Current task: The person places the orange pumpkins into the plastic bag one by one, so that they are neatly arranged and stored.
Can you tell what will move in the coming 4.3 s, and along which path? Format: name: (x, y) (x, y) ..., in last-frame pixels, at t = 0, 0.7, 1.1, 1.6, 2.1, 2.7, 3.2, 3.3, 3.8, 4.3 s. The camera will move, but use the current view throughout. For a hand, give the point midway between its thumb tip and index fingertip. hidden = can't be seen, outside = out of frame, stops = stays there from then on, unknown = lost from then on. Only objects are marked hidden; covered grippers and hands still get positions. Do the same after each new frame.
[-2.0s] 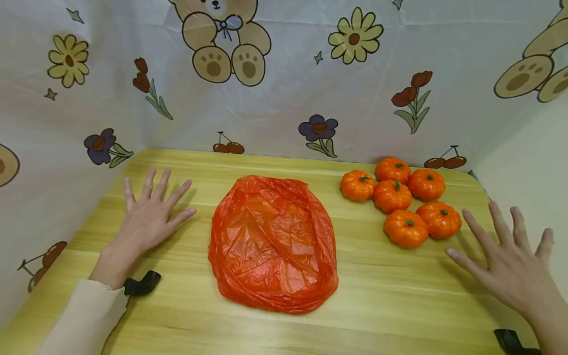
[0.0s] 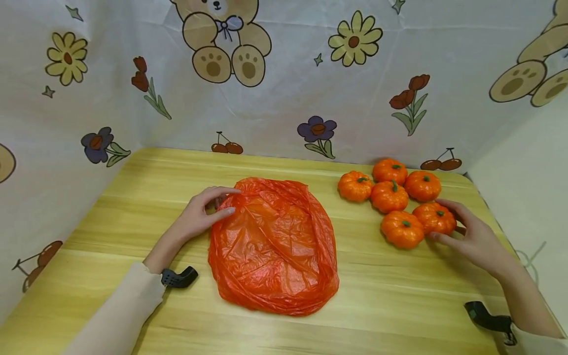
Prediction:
small orange pumpkin: (435, 220) (447, 209) (437, 190) (398, 173) (341, 164) (295, 149) (269, 170) (267, 175) (259, 193) (256, 199)
right hand: (439, 217) (454, 205) (445, 186) (404, 170) (345, 162) (299, 149) (274, 169) (270, 174) (261, 193) (258, 198)

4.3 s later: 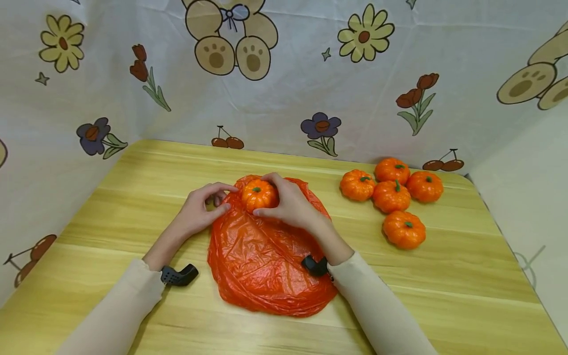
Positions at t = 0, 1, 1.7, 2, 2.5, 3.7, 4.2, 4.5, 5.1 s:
right hand: (260, 196) (280, 181) (338, 175) (361, 182) (406, 194) (417, 228) (407, 240) (406, 237) (399, 226)

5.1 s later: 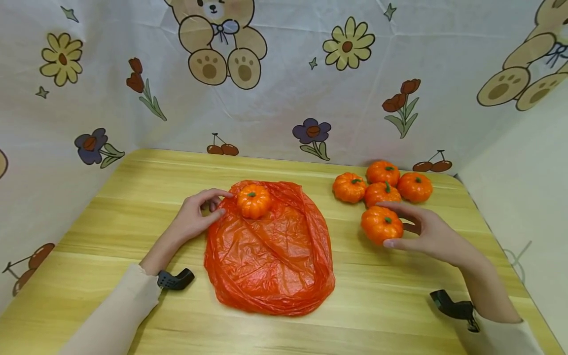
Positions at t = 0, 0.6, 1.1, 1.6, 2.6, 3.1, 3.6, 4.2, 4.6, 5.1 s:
small orange pumpkin: (382, 225) (356, 215) (313, 208) (274, 199) (236, 214) (234, 226) (230, 232) stops
right hand: (387, 225) (360, 214) (317, 208) (277, 199) (236, 216) (233, 226) (228, 233) (229, 232) (227, 234) (251, 212)

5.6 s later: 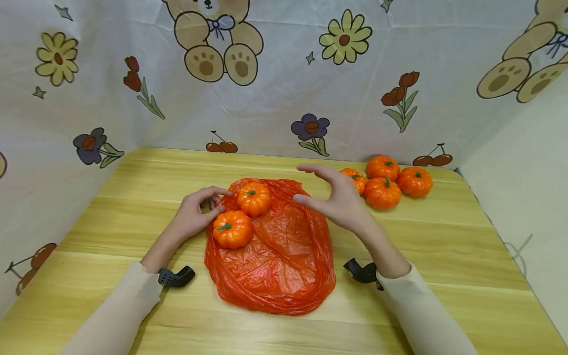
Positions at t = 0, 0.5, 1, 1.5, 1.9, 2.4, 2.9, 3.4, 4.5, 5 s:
small orange pumpkin: (382, 193) (382, 193) (382, 193) (382, 193) (382, 193) (381, 195) (379, 196) (383, 189) (338, 201) (302, 226)
right hand: (300, 184) (359, 178) (395, 176) (390, 184) (388, 190) (385, 194) (385, 195) (388, 190) (343, 203) (305, 227)

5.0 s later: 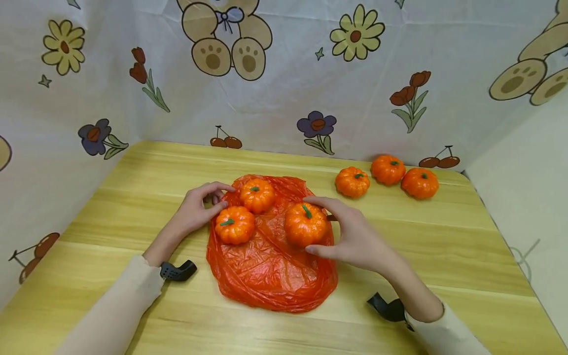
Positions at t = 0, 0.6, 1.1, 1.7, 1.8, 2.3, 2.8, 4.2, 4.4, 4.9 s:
small orange pumpkin: (306, 225) (270, 244) (256, 257) (254, 262) stops
right hand: (309, 226) (272, 245) (256, 258) (258, 260) (261, 258) (263, 253) (284, 227) (367, 170) (363, 176) (355, 184)

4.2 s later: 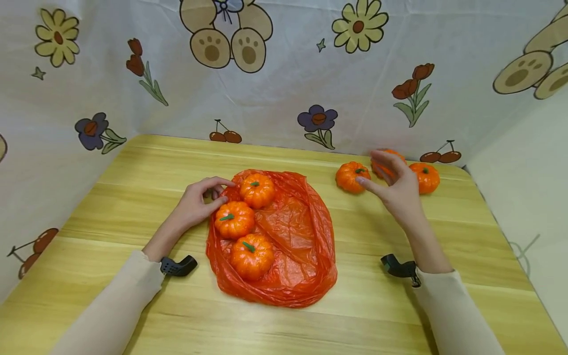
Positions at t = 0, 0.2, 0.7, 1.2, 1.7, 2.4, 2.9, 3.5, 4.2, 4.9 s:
small orange pumpkin: (352, 177) (352, 177) (350, 179) (345, 187) (343, 189) (343, 187) (335, 184) (314, 208) (300, 246) (295, 264)
right hand: (369, 166) (365, 171) (356, 179) (353, 184) (349, 188) (349, 186) (342, 184) (319, 208) (306, 247) (300, 264)

